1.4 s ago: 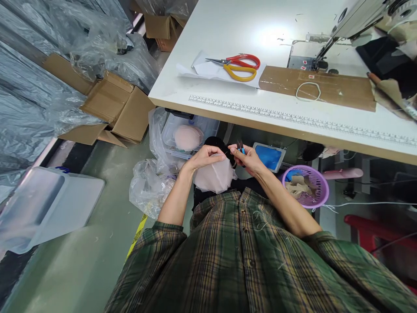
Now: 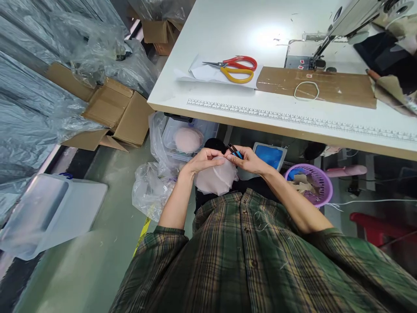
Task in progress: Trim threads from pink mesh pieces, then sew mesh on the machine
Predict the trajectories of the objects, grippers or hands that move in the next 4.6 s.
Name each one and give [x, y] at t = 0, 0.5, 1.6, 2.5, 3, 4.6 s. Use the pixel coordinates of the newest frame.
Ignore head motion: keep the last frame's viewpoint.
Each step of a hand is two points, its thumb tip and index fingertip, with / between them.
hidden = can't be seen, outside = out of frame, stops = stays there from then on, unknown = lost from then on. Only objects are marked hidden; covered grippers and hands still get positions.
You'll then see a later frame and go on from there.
pink mesh stack: [216, 177] [215, 176] [217, 174] [212, 175] hidden [188, 135]
pink mesh stack: [187, 140] [187, 140] [187, 140] [187, 140] [187, 140] [177, 134]
blue thread snips: [237, 153] [235, 157] [239, 175] [230, 163] [317, 95] hidden
left hand: [225, 164]/[225, 164] [224, 160]/[222, 162] [215, 180]/[215, 171] [202, 174]/[200, 174] unknown
right hand: [226, 159]/[226, 161] [237, 154]/[232, 165] [227, 175]/[231, 182] [224, 162]/[219, 159] [301, 99]/[311, 82] unknown

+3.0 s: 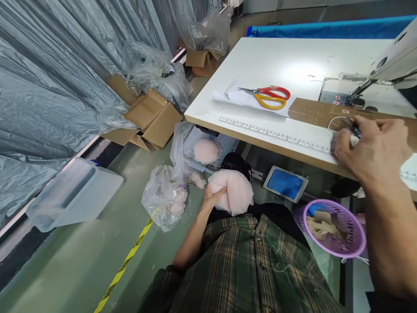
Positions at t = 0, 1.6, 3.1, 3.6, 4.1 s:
pink mesh stack: hidden [209, 147] [197, 152] [195, 154] hidden
pink mesh stack: [207, 150] [198, 144] hidden hidden hidden
blue thread snips: [355, 131] hidden hidden [374, 154] [374, 154]

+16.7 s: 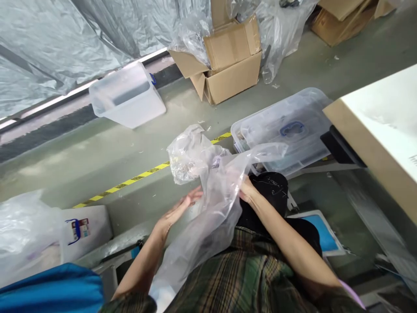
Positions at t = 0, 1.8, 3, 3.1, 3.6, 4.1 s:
large clear plastic bag: hidden [235, 207] [276, 184] stops

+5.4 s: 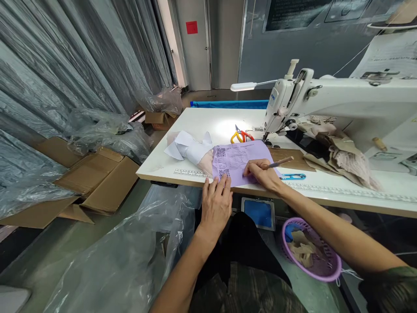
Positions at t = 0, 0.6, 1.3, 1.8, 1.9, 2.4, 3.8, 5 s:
pink mesh stack: [199, 156] [199, 156] [199, 156] [199, 156] [199, 156] [154, 155] hidden hidden
white paper sheet: [189, 147] [189, 147] [189, 147] [189, 147] [189, 147] [174, 161] hidden hidden
large clear plastic bag: [124, 256] [124, 256] [124, 256] [124, 256] [124, 256] [124, 256] outside [208, 288]
purple paper ticket: [242, 163] [242, 163] [252, 168] [166, 228] [146, 256] outside hidden [167, 236]
pen: [275, 164] [282, 179] [324, 149] hidden hidden hidden hidden hidden
left hand: [230, 193]/[233, 179] [231, 193]/[232, 179] [229, 190]/[234, 184] [147, 283]/[154, 272] [147, 294]/[150, 282] outside unknown
right hand: [248, 167]/[245, 176] [252, 165]/[248, 168] [322, 143]/[333, 133] [252, 178]/[245, 165] [232, 173]/[227, 156] [184, 180]/[181, 157] outside [196, 283]/[195, 293]

